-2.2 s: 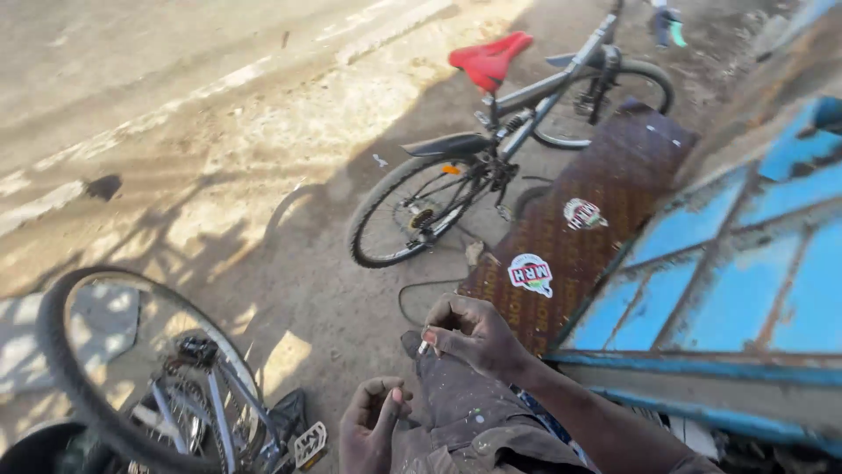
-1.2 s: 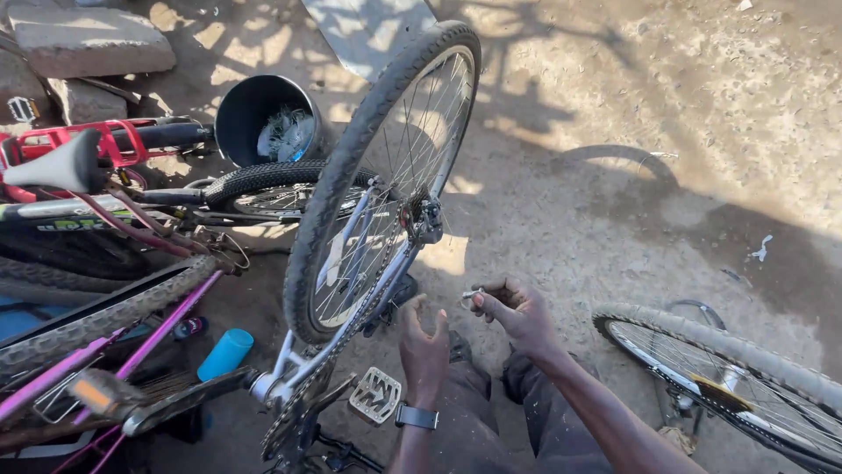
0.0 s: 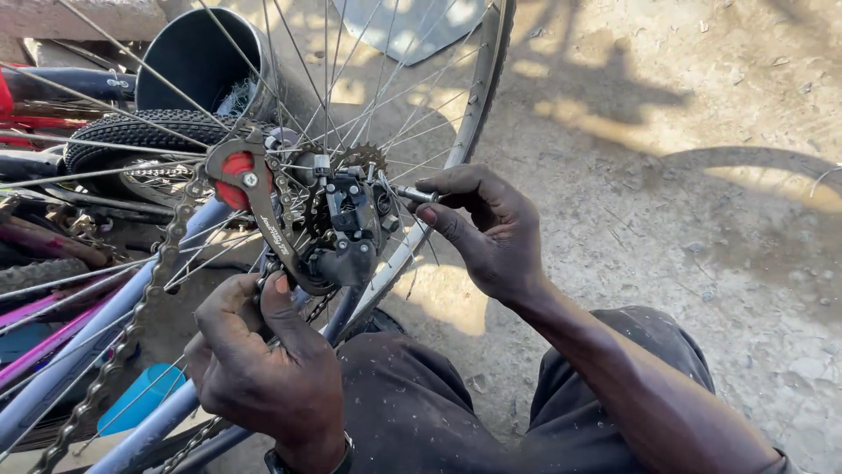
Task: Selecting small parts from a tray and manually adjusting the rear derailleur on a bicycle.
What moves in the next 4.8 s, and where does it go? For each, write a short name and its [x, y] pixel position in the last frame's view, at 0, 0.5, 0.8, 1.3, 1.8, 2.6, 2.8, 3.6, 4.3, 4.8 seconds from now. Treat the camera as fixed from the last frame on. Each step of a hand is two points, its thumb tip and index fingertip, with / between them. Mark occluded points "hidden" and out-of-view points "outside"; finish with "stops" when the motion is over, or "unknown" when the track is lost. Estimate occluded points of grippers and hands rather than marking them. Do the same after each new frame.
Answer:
small silver metal barrel adjuster: [416, 195] [450, 226] [456, 232] [458, 224] [461, 212] hidden hidden hidden hidden [415, 197]
black rear derailleur with red pulley: [329, 230] [333, 234] [330, 242] [329, 243] [336, 245] [339, 244] [337, 244] [328, 230] [330, 238] [332, 237]
left hand: [269, 275]/[247, 283] [266, 288]/[251, 290] [277, 298]/[258, 289] [290, 304]/[271, 308] [298, 308]/[277, 323] [304, 309]/[280, 322] [302, 310]/[280, 323] [263, 288]/[251, 286] stops
right hand: [420, 214]/[425, 186] [445, 204]/[427, 209] [416, 227]/[403, 211] [403, 212]/[412, 219] [403, 210]/[407, 209] [391, 188]/[373, 167] [384, 186]/[372, 175] [405, 190]/[412, 184] [430, 192]/[416, 175] [417, 213]/[417, 188]

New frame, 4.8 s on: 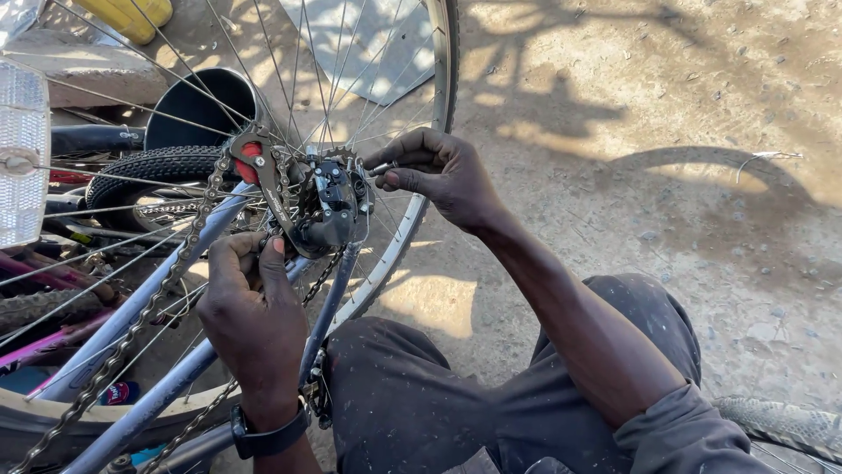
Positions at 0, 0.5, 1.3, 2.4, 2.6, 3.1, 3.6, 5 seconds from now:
left hand: [274, 242]/[264, 243] [273, 240]/[265, 245] [277, 243]/[266, 244] [283, 247]/[271, 251] [282, 247]/[274, 253] [300, 263]/[285, 263] [304, 267]/[287, 270] [287, 254]/[276, 256]

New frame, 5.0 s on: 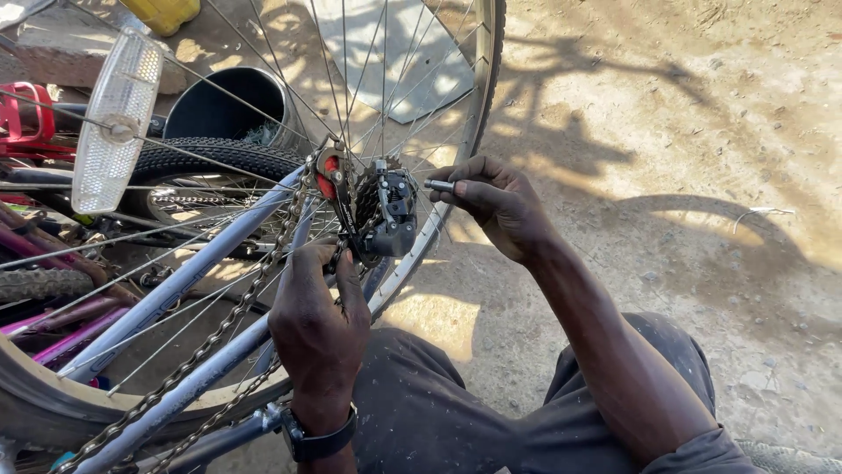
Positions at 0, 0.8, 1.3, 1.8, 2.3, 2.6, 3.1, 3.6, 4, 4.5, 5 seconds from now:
black rear derailleur with red pulley: [383, 211] [371, 214] [370, 215] [365, 219] [339, 234] [335, 224] [335, 224] hidden hidden hidden hidden
left hand: [345, 256]/[334, 257] [339, 257]/[335, 262] [338, 258]/[336, 265] [334, 260]/[331, 273] [312, 321]/[299, 278] unknown
right hand: [458, 193]/[453, 183] [455, 188]/[444, 184] [446, 200]/[433, 184] [427, 222]/[407, 222] [294, 393]/[296, 383] unknown

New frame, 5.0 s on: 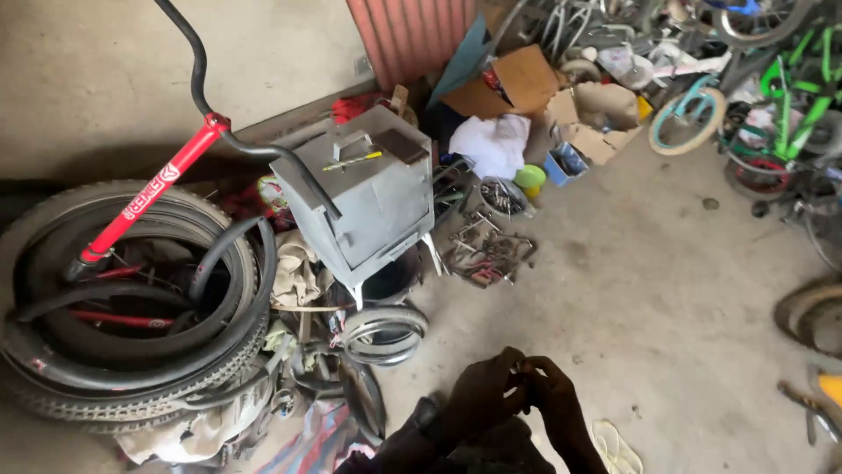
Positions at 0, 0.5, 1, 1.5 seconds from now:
left hand: [527, 386]/[520, 369] [469, 231]/[475, 230] [423, 181]/[425, 175] [394, 150]/[414, 146]
right hand: [524, 367]/[517, 373] [533, 210]/[529, 223] [465, 132]/[461, 140] [409, 102]/[405, 100]

